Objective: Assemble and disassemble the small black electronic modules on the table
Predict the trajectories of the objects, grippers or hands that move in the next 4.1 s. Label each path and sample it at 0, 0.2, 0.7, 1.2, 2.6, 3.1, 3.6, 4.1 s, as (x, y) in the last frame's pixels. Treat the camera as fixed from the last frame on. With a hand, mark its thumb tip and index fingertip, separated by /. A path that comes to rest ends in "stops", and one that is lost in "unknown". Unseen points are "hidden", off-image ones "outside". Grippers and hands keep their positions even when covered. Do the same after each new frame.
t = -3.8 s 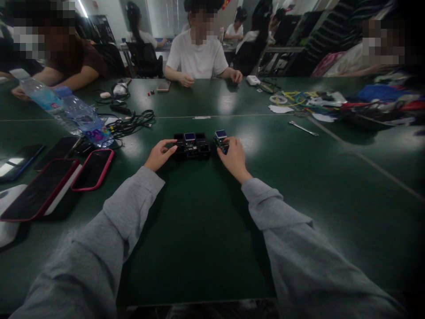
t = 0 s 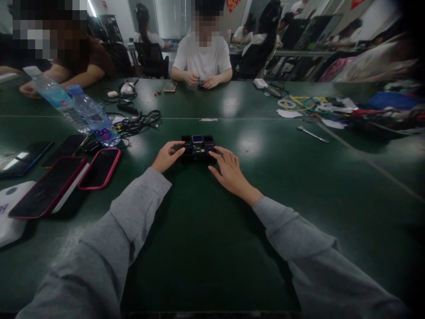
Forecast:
black plastic module casing: (209, 145) (209, 145) (209, 145) (209, 145) (209, 145) (209, 145) (209, 145) (215, 151)

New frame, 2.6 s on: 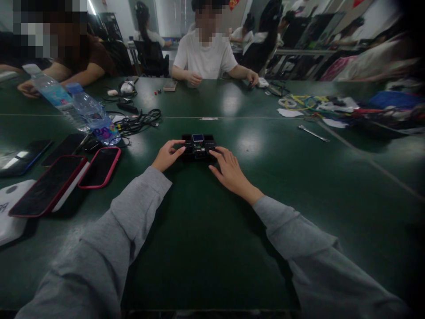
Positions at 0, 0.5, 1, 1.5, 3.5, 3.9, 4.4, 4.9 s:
green circuit board with small screen: hidden hidden hidden hidden hidden (220, 171) (206, 169) hidden
black plastic module casing: (210, 144) (210, 144) (210, 144) (216, 151) hidden (232, 159) (213, 159) (206, 173)
right hand: (212, 167)/(210, 152) (212, 167)/(210, 152) (212, 166)/(210, 153) (215, 162)/(220, 147) unknown

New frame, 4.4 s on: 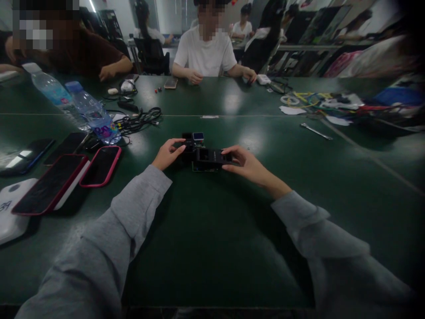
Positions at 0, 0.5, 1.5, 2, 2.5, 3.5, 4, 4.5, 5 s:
black plastic module casing: (213, 158) (206, 172) (249, 145) stops
green circuit board with small screen: (199, 141) (199, 141) (199, 141) (201, 146) (211, 153) (199, 230) (199, 231) (199, 231) hidden
black plastic module casing: (188, 145) (188, 145) (188, 145) (188, 145) (188, 145) (188, 145) (193, 148) (196, 157) (208, 218)
left hand: (185, 147)/(185, 141) (185, 147)/(185, 141) (185, 147)/(185, 141) (185, 148)/(185, 141) (185, 148)/(185, 141) (184, 145)/(185, 140) (189, 157)/(187, 141) (181, 146)/(180, 139) (181, 147)/(182, 141)
right hand: (225, 168)/(223, 155) (214, 184)/(212, 171) (206, 165)/(206, 146) (203, 167)/(201, 151) (210, 163)/(211, 148) (209, 237)/(196, 216) (190, 165)/(193, 145) (200, 166)/(201, 158) (225, 241)/(217, 227)

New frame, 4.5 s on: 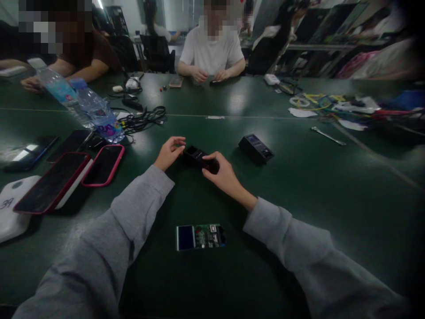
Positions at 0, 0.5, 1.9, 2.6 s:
black plastic module casing: (200, 159) (213, 229) (212, 147) (197, 155)
left hand: (184, 147)/(184, 139) (184, 147)/(186, 142) (185, 147)/(187, 143) (194, 151)/(193, 140)
right hand: (204, 169)/(205, 160) (229, 252)/(221, 237) (209, 168)/(213, 146) (205, 181)/(203, 158)

